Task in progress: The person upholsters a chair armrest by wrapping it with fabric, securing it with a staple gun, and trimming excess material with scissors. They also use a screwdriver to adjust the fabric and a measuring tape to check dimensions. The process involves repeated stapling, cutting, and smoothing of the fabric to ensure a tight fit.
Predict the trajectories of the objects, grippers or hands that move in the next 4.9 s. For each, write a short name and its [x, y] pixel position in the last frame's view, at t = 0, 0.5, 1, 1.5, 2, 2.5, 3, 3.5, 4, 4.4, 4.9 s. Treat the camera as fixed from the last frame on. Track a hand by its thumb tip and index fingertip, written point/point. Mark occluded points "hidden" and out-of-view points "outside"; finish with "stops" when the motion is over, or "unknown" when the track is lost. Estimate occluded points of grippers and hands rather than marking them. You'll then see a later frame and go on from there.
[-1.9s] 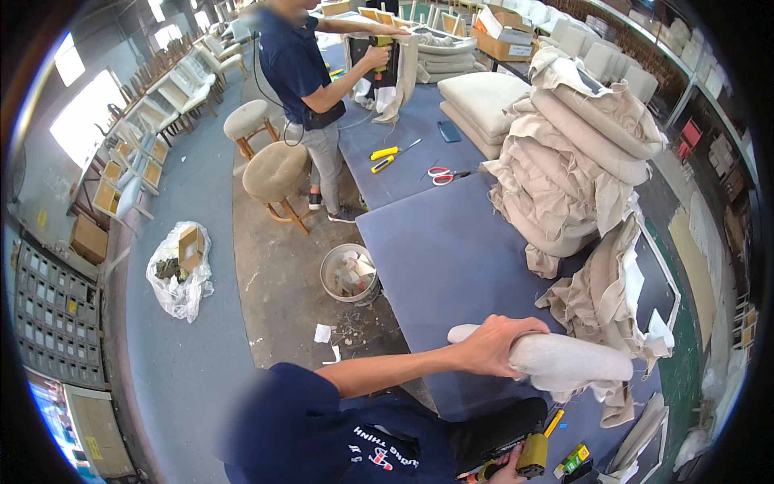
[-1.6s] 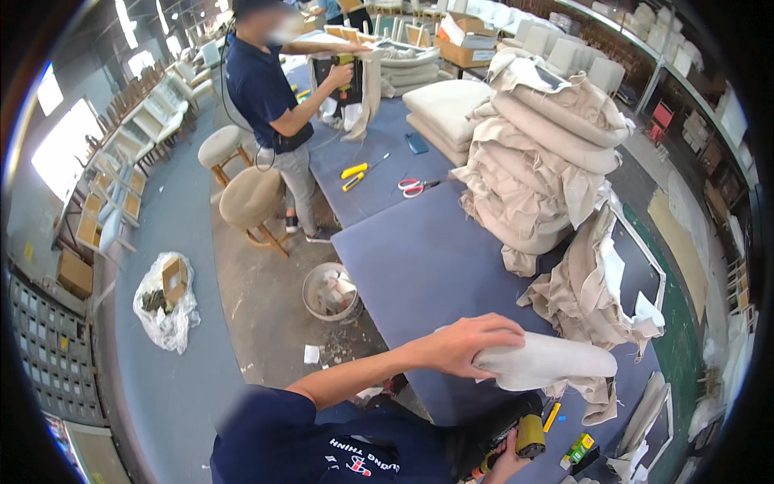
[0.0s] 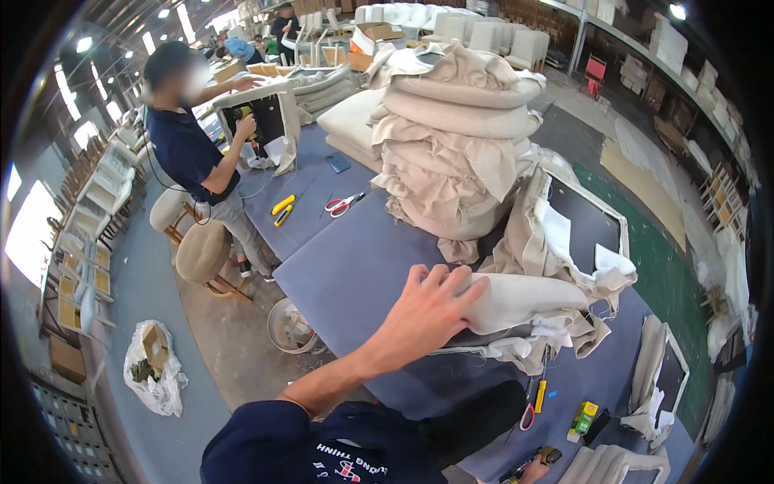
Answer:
beige fabric-covered chair cushion panel: [510, 310] [477, 315] [494, 334] [472, 312] [467, 302] [473, 299] [468, 319] [474, 316] [472, 290] [480, 296] [473, 304]
yellow pneumatic staple gun: [538, 461] [546, 464] [531, 397] [493, 359] [500, 320] [476, 332] [485, 376] [461, 367] [481, 344] [458, 331] [466, 360]
left hand: [463, 320]/[482, 278] [439, 311]/[455, 279] [501, 316]/[518, 270] [509, 280]/[500, 284] [475, 279]/[507, 251] [453, 292]/[506, 264] [492, 274]/[492, 278] [471, 286]/[472, 277] [454, 277]/[480, 249] [440, 285]/[488, 260] [449, 284]/[472, 271]
right hand: [540, 449]/[548, 452] [549, 451]/[554, 453] [513, 398]/[520, 393] [472, 355]/[483, 351] [480, 319]/[488, 312] [457, 333]/[464, 327] [467, 374]/[475, 368] [437, 360]/[442, 361] [456, 337]/[462, 332] [438, 328]/[449, 323] [441, 357]/[450, 350]

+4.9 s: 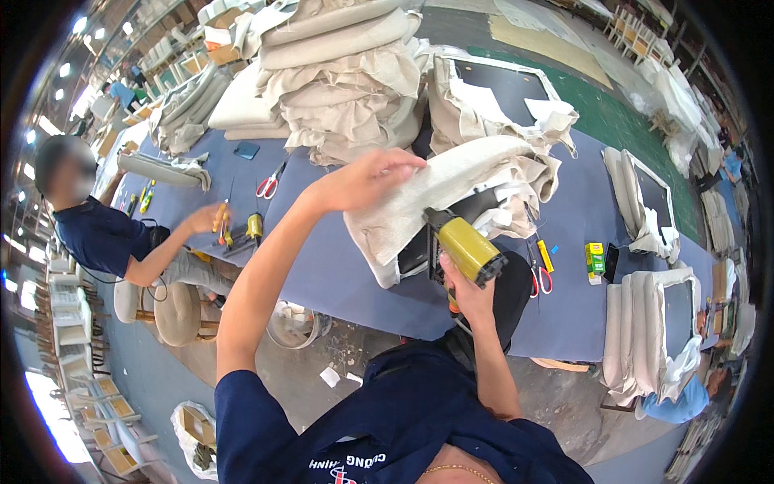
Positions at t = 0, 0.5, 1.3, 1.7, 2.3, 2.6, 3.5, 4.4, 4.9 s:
beige fabric-covered chair cushion panel: [441, 194] [446, 196] [462, 197] [452, 197] [452, 187] [441, 194] [437, 201] [450, 195] [450, 197]
yellow pneumatic staple gun: [463, 250] [441, 258] [428, 271] [434, 266] [430, 280] [442, 269] [429, 274] [434, 287] [422, 291]
left hand: [409, 185]/[424, 164] [398, 201]/[395, 176] [388, 239]/[419, 180] [386, 211]/[394, 185] [378, 235]/[394, 194] [391, 236]/[406, 193] [398, 246]/[412, 198] [380, 246]/[403, 194] [374, 258]/[404, 206]
right hand: [439, 259]/[443, 250] [420, 262]/[427, 255] [405, 282]/[414, 269] [409, 277]/[418, 267] [400, 284]/[407, 274] [420, 277]/[426, 287] [425, 279]/[432, 287] [405, 290]/[411, 282] [396, 296]/[404, 282]

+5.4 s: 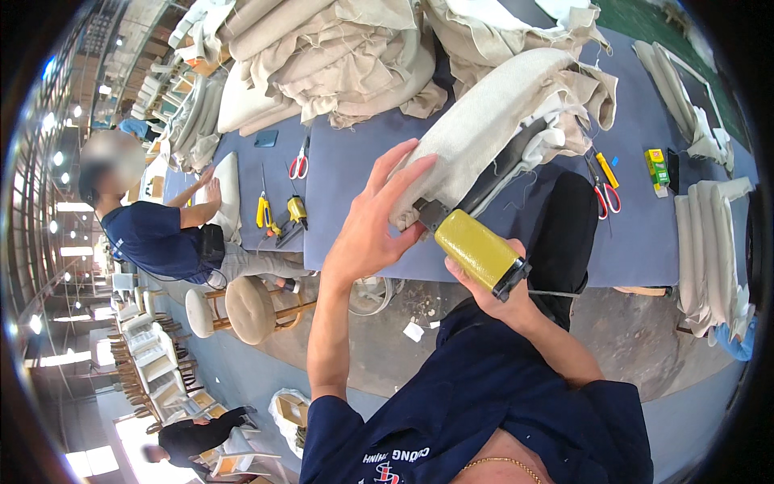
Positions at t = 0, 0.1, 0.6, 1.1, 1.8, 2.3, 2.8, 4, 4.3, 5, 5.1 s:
beige fabric-covered chair cushion panel: [493, 136] [494, 135] [493, 135] [521, 128] [500, 155] [475, 200] [481, 242] [526, 185] [584, 168] [538, 163] [519, 161]
yellow pneumatic staple gun: [474, 248] [477, 252] [469, 253] [642, 228] [636, 222] stops
red and white handled scissors: [602, 192] [602, 192] [602, 192] [602, 192] [602, 192] [602, 192] [602, 192] [602, 192] [598, 183] [602, 182] [617, 170]
left hand: [413, 229]/[437, 161] [413, 228]/[437, 160] [417, 235]/[427, 169] [515, 196]/[517, 156] [524, 171]/[477, 108] [509, 203]/[460, 140] [581, 251]/[597, 202] [489, 236]/[500, 179] [495, 156]/[477, 127] [415, 130]/[373, 101] [398, 145]/[380, 130]
right hand: [448, 263]/[453, 239] [450, 267]/[454, 243] [451, 272]/[457, 251] [633, 233]/[637, 233] [644, 117]/[644, 103] [556, 136]/[503, 94] [566, 155]/[530, 134] [575, 151]/[558, 149] [598, 190]/[596, 188] [599, 182]/[602, 177] [612, 174]/[613, 171]

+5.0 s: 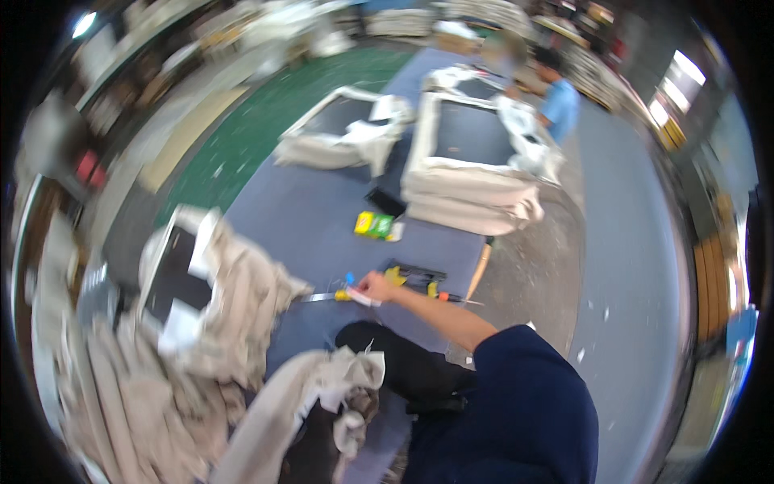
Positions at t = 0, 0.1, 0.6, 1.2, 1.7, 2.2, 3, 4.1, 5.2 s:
beige fabric-covered chair cushion panel: [302, 419] [291, 448] outside outside outside outside outside outside outside
red and white handled scissors: [360, 298] [353, 287] [339, 451] outside outside outside outside [367, 303] hidden
small beige fabric scrap: hidden hidden hidden hidden hidden hidden hidden outside [248, 478]
left hand: outside outside outside outside outside outside outside outside [253, 482]/[248, 467]
right hand: [359, 302]/[357, 294] [355, 296]/[354, 290] [352, 461]/[356, 449] outside/[337, 483] outside outside outside [361, 323]/[374, 315] [302, 474]/[292, 466]

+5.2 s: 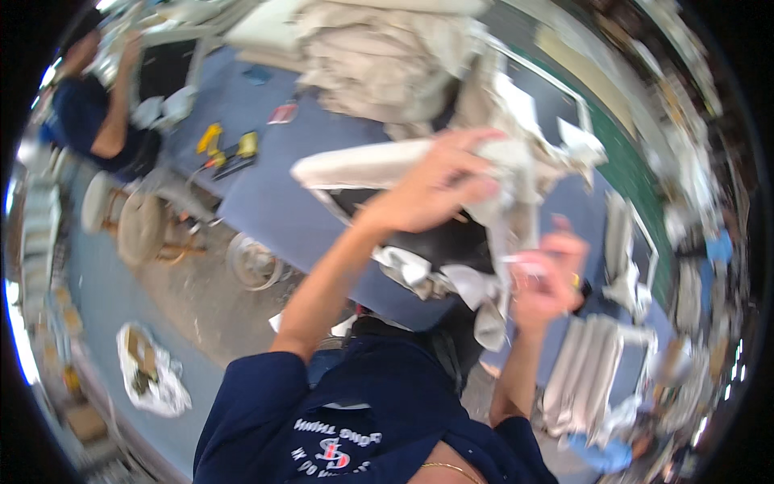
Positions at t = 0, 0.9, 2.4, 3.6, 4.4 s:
beige fabric-covered chair cushion panel: [429, 218] [394, 223] [484, 269] [544, 269] [537, 257]
small beige fabric scrap: [484, 181] [288, 235] hidden hidden hidden
left hand: [493, 192]/[493, 185] [292, 239]/[289, 237] [515, 275]/[521, 243] [545, 268]/[544, 262] [529, 246]/[540, 238]
right hand: [507, 256]/[519, 246] [459, 156]/[488, 126] [500, 258]/[507, 231] [538, 277]/[543, 282] [531, 269]/[538, 263]

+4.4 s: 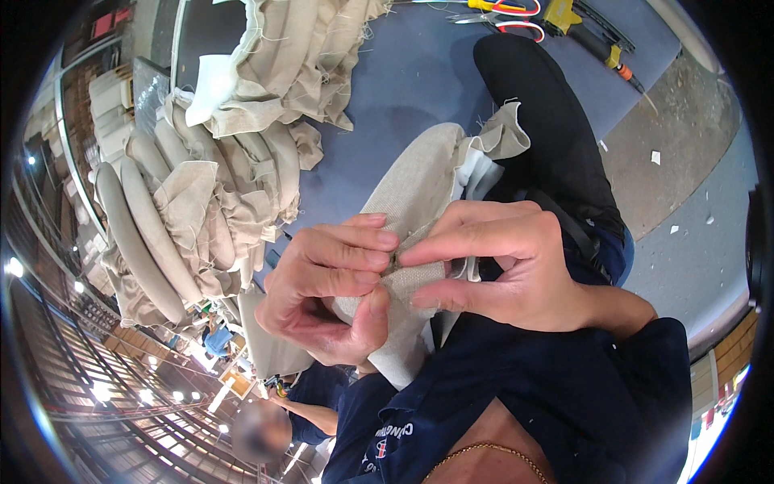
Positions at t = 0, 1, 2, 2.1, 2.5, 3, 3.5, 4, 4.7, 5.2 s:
beige fabric-covered chair cushion panel: [414, 236] [413, 240] [415, 258] [406, 271] [374, 316] [396, 302] [383, 282] [388, 268] [398, 262] [388, 280]
yellow pneumatic staple gun: [583, 29] [583, 29] [583, 29] [583, 29] [583, 29] [583, 29] [581, 25] [601, 14] [372, 179] [377, 138]
left hand: [381, 283]/[363, 273] [392, 292]/[375, 292] [396, 301]/[384, 314] [378, 295]/[367, 307] [323, 279]/[298, 253] [328, 223]/[308, 206] [314, 160]/[286, 154] [309, 132]/[282, 131] [322, 148]/[286, 129] [320, 170]/[284, 151]
right hand: [422, 297]/[418, 268] [408, 290]/[409, 273] [413, 293]/[428, 272] [391, 285]/[408, 266] [325, 261]/[337, 248] [342, 176]/[360, 170] [563, 10]/outside [592, 17]/outside [397, 148]/[396, 125] [408, 162]/[404, 114]

